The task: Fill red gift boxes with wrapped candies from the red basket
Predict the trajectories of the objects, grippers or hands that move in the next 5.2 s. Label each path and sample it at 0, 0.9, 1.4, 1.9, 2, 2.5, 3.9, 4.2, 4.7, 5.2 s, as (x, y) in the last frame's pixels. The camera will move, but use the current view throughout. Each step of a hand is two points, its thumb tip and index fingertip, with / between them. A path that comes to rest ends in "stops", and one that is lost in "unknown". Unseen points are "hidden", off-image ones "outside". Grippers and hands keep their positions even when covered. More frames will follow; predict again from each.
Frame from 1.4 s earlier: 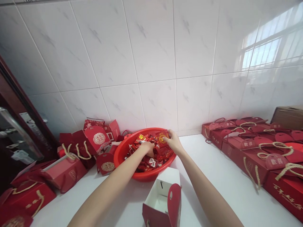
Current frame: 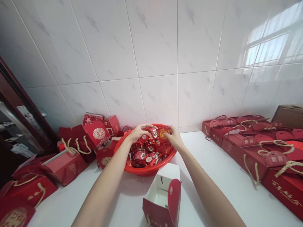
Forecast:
left hand: (150, 134)/(152, 127) (152, 146)/(157, 141) (152, 152)/(157, 146) (153, 151)/(158, 149) (152, 150)/(157, 149) (153, 151)/(156, 152) (149, 141)/(154, 140) (150, 146)/(152, 148) (150, 154)/(153, 151) (156, 133)/(155, 132)

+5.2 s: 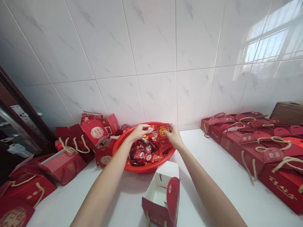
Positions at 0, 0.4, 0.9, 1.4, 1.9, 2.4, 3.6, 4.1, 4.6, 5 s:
left hand: (155, 132)/(154, 131) (153, 127)/(154, 125) (158, 131)/(157, 131) (157, 129)/(155, 132) (145, 142)/(148, 141) (147, 147)/(150, 147) (149, 152)/(152, 150) (149, 151)/(154, 149) (152, 144)/(153, 146) (152, 129)/(153, 130)

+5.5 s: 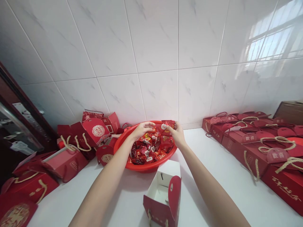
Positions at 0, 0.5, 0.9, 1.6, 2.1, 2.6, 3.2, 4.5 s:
red gift box with gold rope handles: (163, 195) (163, 195) (163, 195) (163, 195) (163, 195) (163, 195) (163, 195) (164, 212)
bunch of red wrapped candies: (167, 127) (167, 128) (167, 128) (165, 130) (165, 128) (163, 130) (164, 158) (158, 202)
left hand: (154, 130)/(155, 126) (155, 128)/(154, 125) (157, 130)/(155, 127) (163, 129)/(159, 127) (158, 130)/(155, 134) (157, 137)/(156, 136) (151, 183)/(153, 178) (150, 222)/(159, 190)
right hand: (166, 125)/(169, 124) (165, 125)/(168, 124) (165, 126)/(168, 125) (160, 131)/(163, 126) (164, 128)/(167, 126) (162, 129)/(164, 124) (173, 166)/(171, 164) (162, 199)/(153, 195)

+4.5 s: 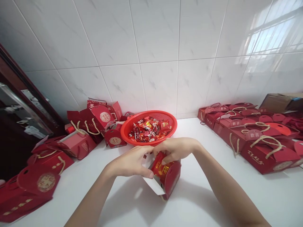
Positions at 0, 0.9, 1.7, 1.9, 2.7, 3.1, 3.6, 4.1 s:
red gift box with gold rope handles: (164, 176) (165, 178) (163, 169) (162, 170) (168, 169) (169, 166) stops
bunch of red wrapped candies: (160, 166) (161, 174) hidden hidden hidden hidden hidden hidden
left hand: (156, 175)/(160, 158) (156, 179)/(163, 151) (159, 166)/(155, 159) (158, 163)/(159, 147) (172, 166)/(169, 159) (169, 163)/(172, 153) (172, 164)/(172, 151) (165, 148)/(163, 138)
right hand: (163, 163)/(157, 161) (162, 172)/(163, 174) (176, 165)/(172, 149) (175, 167)/(169, 154) (174, 153)/(171, 149) (178, 160)/(175, 158) (180, 159)/(178, 153) (193, 137)/(190, 130)

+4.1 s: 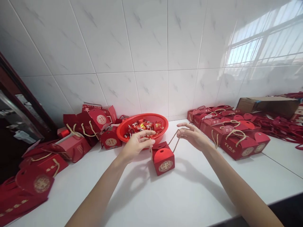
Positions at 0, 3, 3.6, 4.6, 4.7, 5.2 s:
red gift box with gold rope handles: (163, 159) hidden hidden (251, 144) stops
red gift box with dark red handles: (27, 194) hidden (52, 200) (164, 158) (164, 160) (161, 165)
right hand: (180, 132)/(177, 127) (170, 166)/(166, 169) (170, 167)/(166, 170) (173, 150)/(169, 144) (172, 150)/(169, 145) (171, 155)/(167, 151)

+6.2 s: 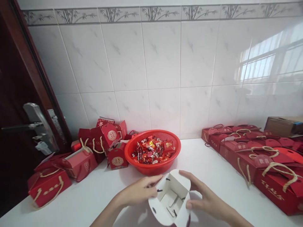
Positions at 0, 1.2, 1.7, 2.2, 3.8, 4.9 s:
red gift box with dark red handles: (171, 201) (163, 181) stops
small handful of wrapped candies: hidden hidden (157, 144) (156, 137) (165, 145) (165, 143)
left hand: (161, 199)/(171, 179) (155, 162)/(157, 149) (155, 152)/(155, 147) (159, 144)/(163, 136) unknown
right hand: (187, 206)/(178, 173) (164, 141)/(163, 141) (165, 141)/(164, 139) (160, 142)/(164, 135) (165, 144)/(162, 144) (164, 142)/(164, 138)

